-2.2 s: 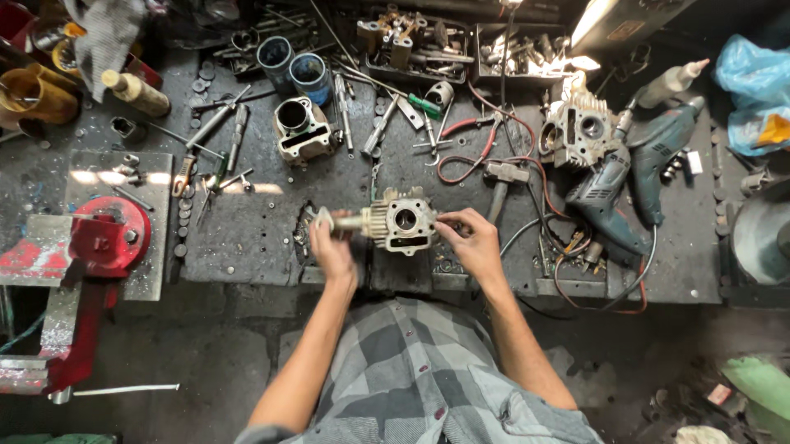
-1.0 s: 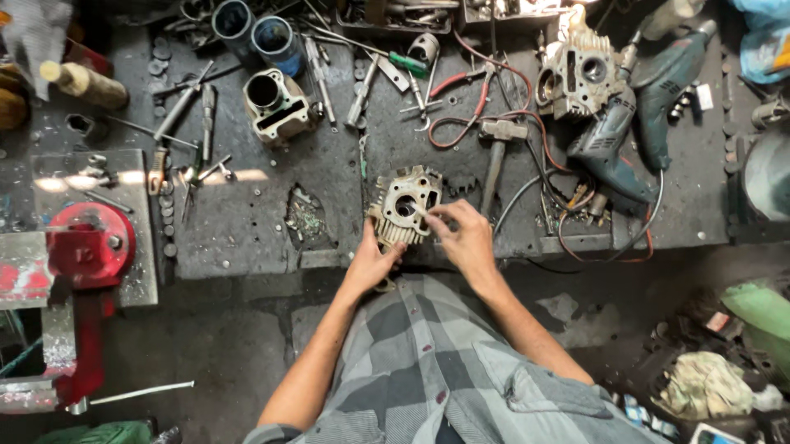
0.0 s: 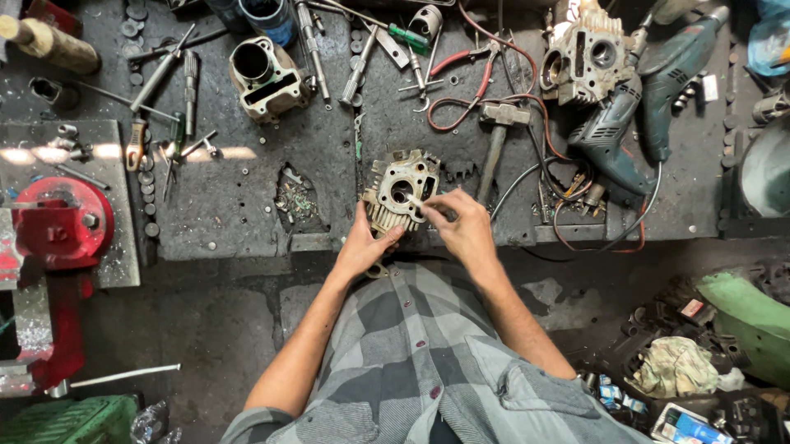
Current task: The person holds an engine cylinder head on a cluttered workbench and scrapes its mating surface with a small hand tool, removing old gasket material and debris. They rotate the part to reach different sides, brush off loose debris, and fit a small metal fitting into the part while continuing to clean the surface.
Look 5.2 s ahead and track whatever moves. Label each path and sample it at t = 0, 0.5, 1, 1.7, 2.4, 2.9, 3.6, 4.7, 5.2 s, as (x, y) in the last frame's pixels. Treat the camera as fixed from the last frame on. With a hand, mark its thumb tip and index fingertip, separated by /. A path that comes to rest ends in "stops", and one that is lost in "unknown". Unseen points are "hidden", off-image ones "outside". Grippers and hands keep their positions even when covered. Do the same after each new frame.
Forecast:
small metal scraper blade: (417, 202) (436, 207) (429, 216) (432, 208) (445, 192) (447, 174) (445, 186) (440, 172) (437, 167)
right hand: (425, 209)/(429, 199) (436, 210)/(436, 199) (441, 220)/(440, 211) (440, 216)/(443, 206) (449, 192)/(455, 182) (460, 176)/(464, 166) (454, 189)/(452, 179) (449, 174)/(447, 166) (446, 170)/(443, 159)

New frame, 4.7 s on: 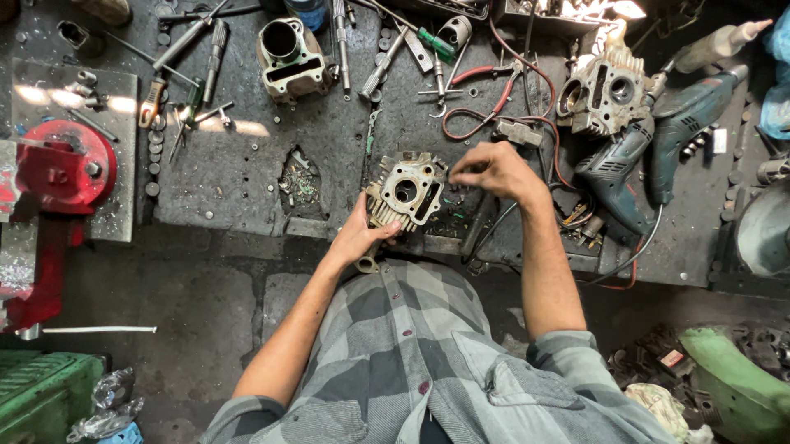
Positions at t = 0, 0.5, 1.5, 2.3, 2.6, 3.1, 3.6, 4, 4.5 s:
finned cylinder head with intake pipe: (405, 191) (405, 191) (364, 169) (347, 150) stops
small metal scraper blade: (446, 179) (444, 174) hidden (382, 173) (381, 169) stops
left hand: (398, 224)/(383, 191) (400, 224)/(379, 185) (365, 205)/(329, 161) (368, 172)/(331, 140) (359, 159)/(330, 139) (355, 156)/(329, 137) stops
right hand: (454, 183)/(454, 174) (453, 178)/(451, 167) (464, 181)/(462, 170) (388, 175)/(392, 169) (390, 175)/(394, 172) (384, 176)/(388, 176) (389, 170)/(394, 170) stops

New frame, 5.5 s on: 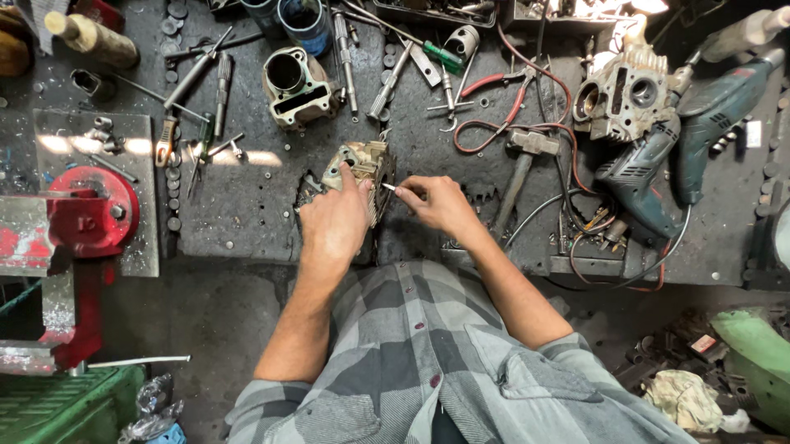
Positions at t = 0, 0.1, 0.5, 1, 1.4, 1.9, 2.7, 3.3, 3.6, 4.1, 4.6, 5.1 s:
small metal scraper blade: (390, 187) (394, 189) (395, 193) (394, 196) (394, 196) (396, 189) (392, 198) (390, 208) (394, 207) (392, 208) (396, 191) (389, 191)
left hand: (367, 184)/(340, 165) (367, 184)/(340, 164) (366, 186)/(340, 166) (367, 187)/(339, 166) (367, 187)/(339, 166) (368, 187)/(340, 166) (368, 187)/(340, 167) (369, 202)/(340, 176) (372, 208)/(342, 179) (371, 206)/(341, 178) (370, 195)/(341, 171) (369, 186)/(339, 167)
right hand: (397, 189)/(402, 187) (401, 194)/(406, 195) (402, 197)/(408, 195) (398, 201)/(402, 198) (400, 203)/(404, 197) (403, 192)/(410, 191) (399, 204)/(403, 204) (399, 212)/(405, 220) (404, 211)/(410, 217) (398, 214)/(403, 216) (403, 196)/(409, 193) (395, 195)/(402, 196)

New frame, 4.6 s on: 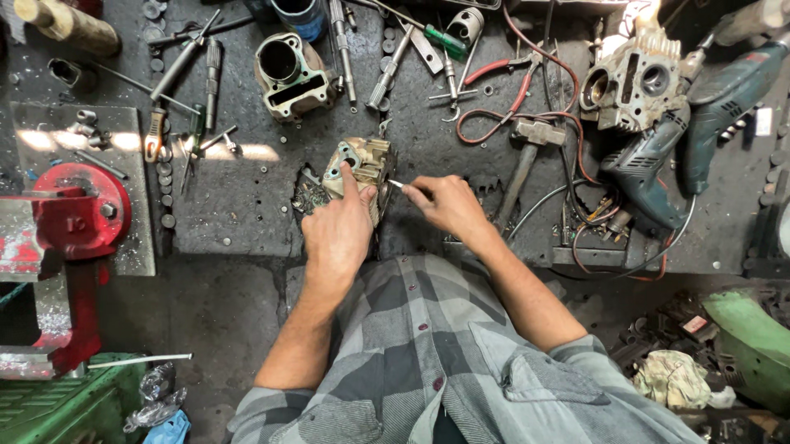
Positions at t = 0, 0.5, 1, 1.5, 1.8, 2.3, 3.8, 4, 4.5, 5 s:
finned cylinder head with intake pipe: (360, 170) (361, 167) (362, 164) (361, 160) (363, 164) (361, 160) (366, 158) (368, 147) stops
small metal scraper blade: (397, 184) (391, 184) (399, 173) (395, 178) (400, 169) (409, 157) (398, 154) (397, 157) (393, 165) (392, 154)
left hand: (372, 190)/(341, 164) (370, 180)/(339, 160) (373, 176)/(341, 157) (373, 171)/(339, 153) (372, 173)/(340, 156) (373, 165)/(339, 151) (372, 147)/(354, 164) (373, 136)/(360, 149) (376, 148)/(361, 165) (372, 135)/(355, 150)
right hand: (406, 189)/(411, 186) (397, 189)/(405, 189) (405, 180)/(424, 182) (397, 183)/(414, 182) (404, 175)/(421, 172) (416, 145)/(434, 155) (404, 160)/(427, 161) (410, 168)/(411, 161) (400, 167)/(421, 171) (402, 158)/(413, 155)

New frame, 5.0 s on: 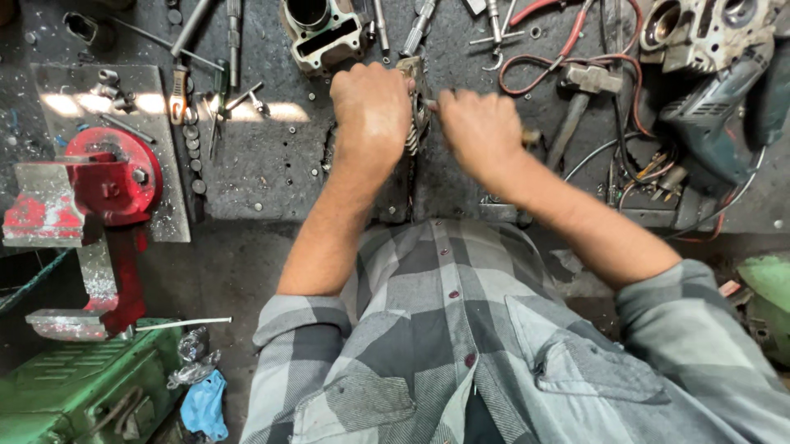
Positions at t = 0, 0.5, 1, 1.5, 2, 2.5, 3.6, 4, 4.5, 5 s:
finned cylinder head with intake pipe: (407, 104) (402, 100) (389, 89) (391, 92) (389, 90) (398, 96) (401, 91) (394, 91) (400, 87) (401, 86)
small metal scraper blade: (431, 105) (429, 99) (420, 100) (422, 104) (419, 91) hidden (433, 88) (439, 95) (439, 87) (434, 77)
left hand: (409, 84)/(389, 102) (415, 69)/(384, 68) (403, 52)/(366, 26) (403, 58)/(364, 40) (400, 59)/(373, 41) (397, 56)/(370, 30) (403, 54)/(372, 29) (334, 122)/(338, 52) (382, 74)/(388, 48) (382, 70)/(390, 46)
right hand: (442, 109)/(453, 106) (432, 101)/(452, 105) (424, 102)/(438, 103) (425, 108)/(440, 108) (425, 98)/(439, 93) (450, 93)/(453, 94) (427, 87)/(447, 86) (446, 101)/(457, 96) (442, 91)/(457, 85) (440, 83)/(461, 76)

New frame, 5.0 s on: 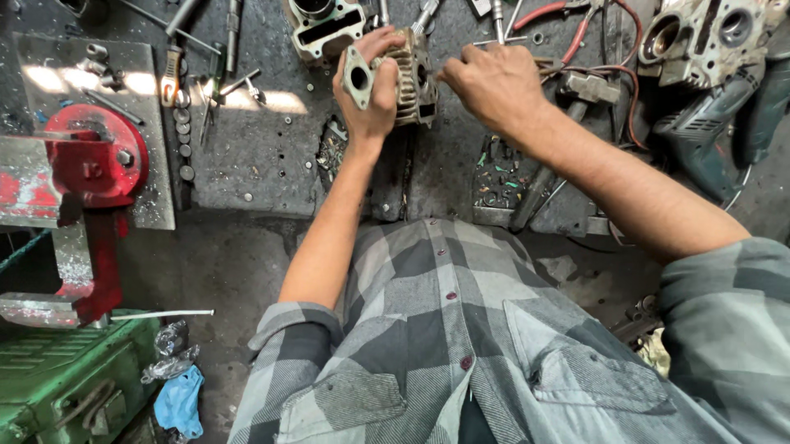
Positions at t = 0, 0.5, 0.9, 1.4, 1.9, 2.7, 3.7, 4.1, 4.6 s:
finned cylinder head with intake pipe: (402, 81) (401, 81) (402, 120) (402, 137) (401, 143) (399, 146) (406, 135) (397, 135) (396, 134)
small metal scraper blade: (436, 75) (443, 61) (430, 134) (430, 155) (426, 166) (427, 161) (441, 165) (419, 149) (419, 157)
left hand: (384, 64)/(394, 40) (381, 60)/(397, 36) (398, 136)/(406, 107) (401, 178)/(406, 147) (399, 192)/(405, 167) (397, 197)/(403, 173) (417, 143)/(422, 97) (403, 121)/(391, 89) (406, 121)/(392, 88)
right hand: (441, 82)/(463, 76) (450, 63)/(468, 66) (439, 142)/(447, 137) (441, 160)/(448, 162) (434, 174)/(436, 173) (438, 164)/(451, 163) (452, 172)/(454, 169) (430, 154)/(436, 149) (428, 162)/(439, 159)

